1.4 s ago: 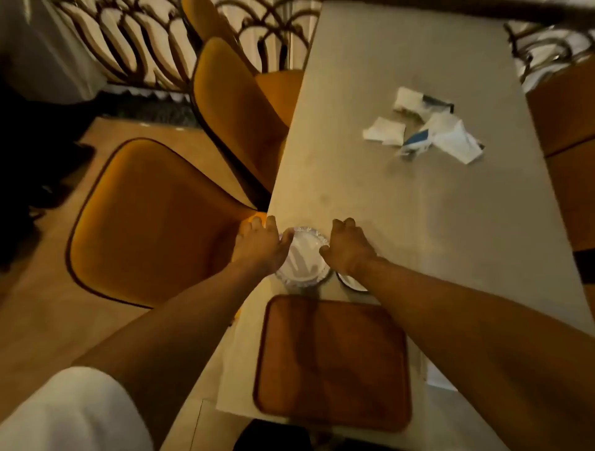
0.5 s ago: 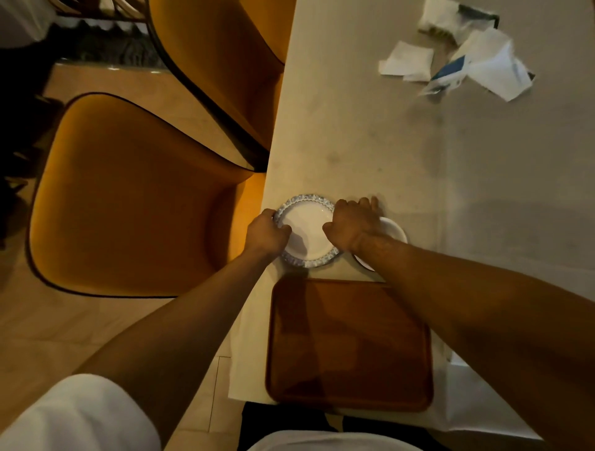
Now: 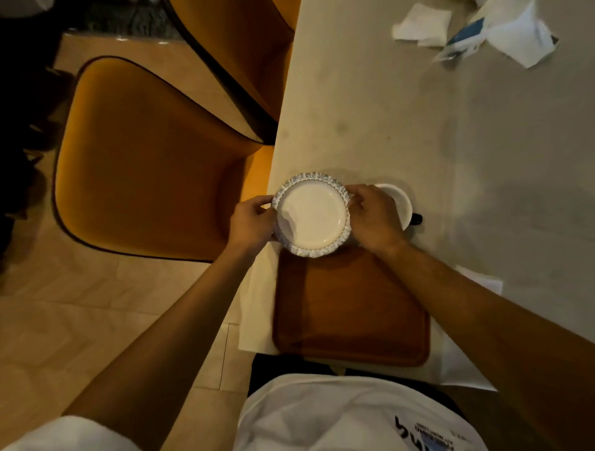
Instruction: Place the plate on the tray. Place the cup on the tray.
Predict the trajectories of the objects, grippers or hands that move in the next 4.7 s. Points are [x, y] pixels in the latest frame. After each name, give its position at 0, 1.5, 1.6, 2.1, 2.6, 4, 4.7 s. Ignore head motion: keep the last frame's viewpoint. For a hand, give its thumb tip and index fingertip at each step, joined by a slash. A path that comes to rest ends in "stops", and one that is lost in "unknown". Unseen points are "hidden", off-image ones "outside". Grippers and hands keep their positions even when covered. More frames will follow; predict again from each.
white plate with patterned rim: [312, 214] [311, 280] stops
cup with black handle: [388, 207] [388, 207] [388, 207] [388, 207] [388, 207] [402, 223] [406, 273]
left hand: [277, 208]/[277, 200] [271, 281]/[274, 266] [270, 283]/[274, 267] [272, 281]/[272, 265] [306, 224]/[311, 221] [381, 193]/[386, 208] [382, 246]/[394, 257]
right hand: [355, 198]/[345, 185] [355, 279]/[354, 266] [355, 279]/[351, 271] [353, 271]/[347, 266] [418, 235]/[424, 225] [429, 226]/[424, 208] [433, 276]/[424, 253]

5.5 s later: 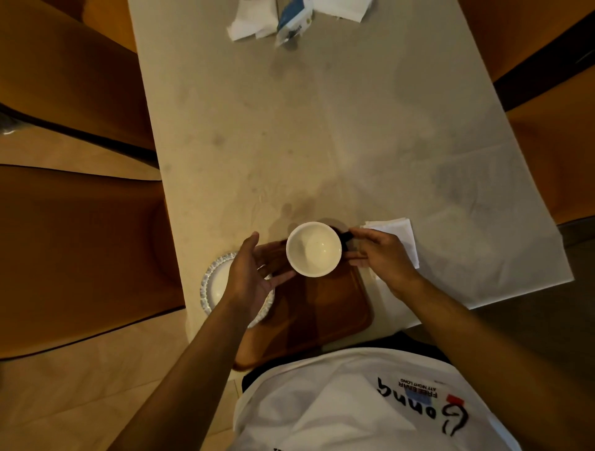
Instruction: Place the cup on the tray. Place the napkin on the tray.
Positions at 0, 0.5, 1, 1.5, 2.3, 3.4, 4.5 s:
folded white napkin: [392, 244] [392, 244] [392, 244] [389, 248] [347, 300] [333, 303] [332, 299]
left hand: [260, 235]/[282, 247] [262, 239]/[283, 247] [342, 293]/[348, 291] [384, 260]/[382, 262] [329, 312]/[325, 307] [314, 333]/[307, 310] [327, 338]/[308, 295]
right hand: [357, 239]/[350, 230] [361, 240]/[353, 229] [406, 258]/[410, 246] [413, 248]/[418, 244] [364, 306]/[355, 289] [373, 305]/[366, 291] [364, 320]/[354, 284]

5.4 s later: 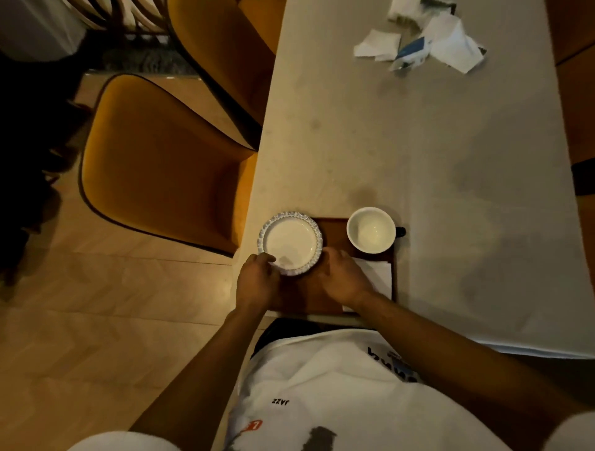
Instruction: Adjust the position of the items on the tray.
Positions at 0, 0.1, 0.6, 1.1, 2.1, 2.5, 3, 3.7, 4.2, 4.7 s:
white plate with patterned rim: [290, 243] [289, 243] [292, 243] [291, 244] [288, 276] [287, 281] stops
cup with black handle: [371, 231] [371, 231] [371, 231] [371, 231] [371, 231] [371, 231] [371, 231] [371, 230] [366, 231] [348, 235]
left hand: [273, 267]/[273, 258] [267, 261]/[266, 253] [257, 253]/[263, 235] [259, 254]/[265, 236] [256, 281]/[260, 265] [258, 288]/[261, 269] [261, 285]/[262, 263] [351, 227]/[354, 210] [344, 229]/[350, 212] [324, 234]/[332, 217]
right hand: [314, 270]/[321, 251] [312, 270]/[320, 250] [322, 255]/[324, 236] [321, 255]/[320, 230] [311, 291]/[316, 267] [310, 299]/[318, 273] [316, 284]/[319, 272] [398, 237]/[394, 219] [390, 238]/[380, 215] [371, 239]/[361, 221]

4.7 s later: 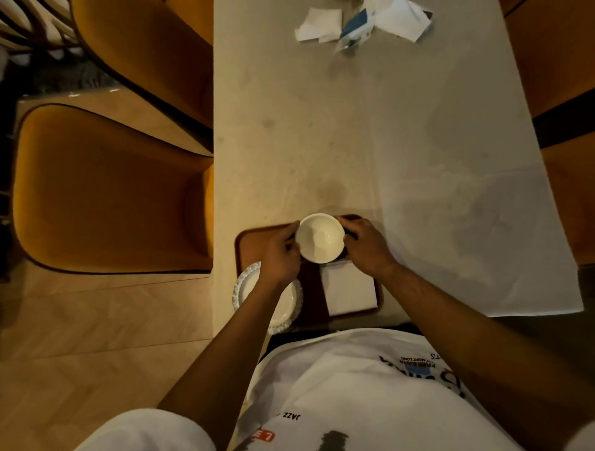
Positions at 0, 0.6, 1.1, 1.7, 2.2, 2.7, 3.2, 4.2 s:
cup with black handle: [320, 238] [307, 242] stops
folded white napkin: [350, 287] [350, 287] [350, 287] [350, 287] [351, 284] [350, 277] [341, 277] [340, 277]
left hand: [295, 243]/[300, 223] [281, 247]/[286, 227] [279, 249]/[283, 229] [268, 257]/[258, 238] [338, 296]/[352, 280] [350, 308]/[353, 272] [349, 301]/[338, 272] [352, 307]/[338, 276]
right hand: [345, 238]/[331, 220] [332, 241]/[322, 224] [330, 242]/[323, 222] [342, 244]/[340, 226] [357, 293]/[373, 269] [345, 299]/[367, 264] [344, 299]/[344, 250] [345, 308]/[346, 258]

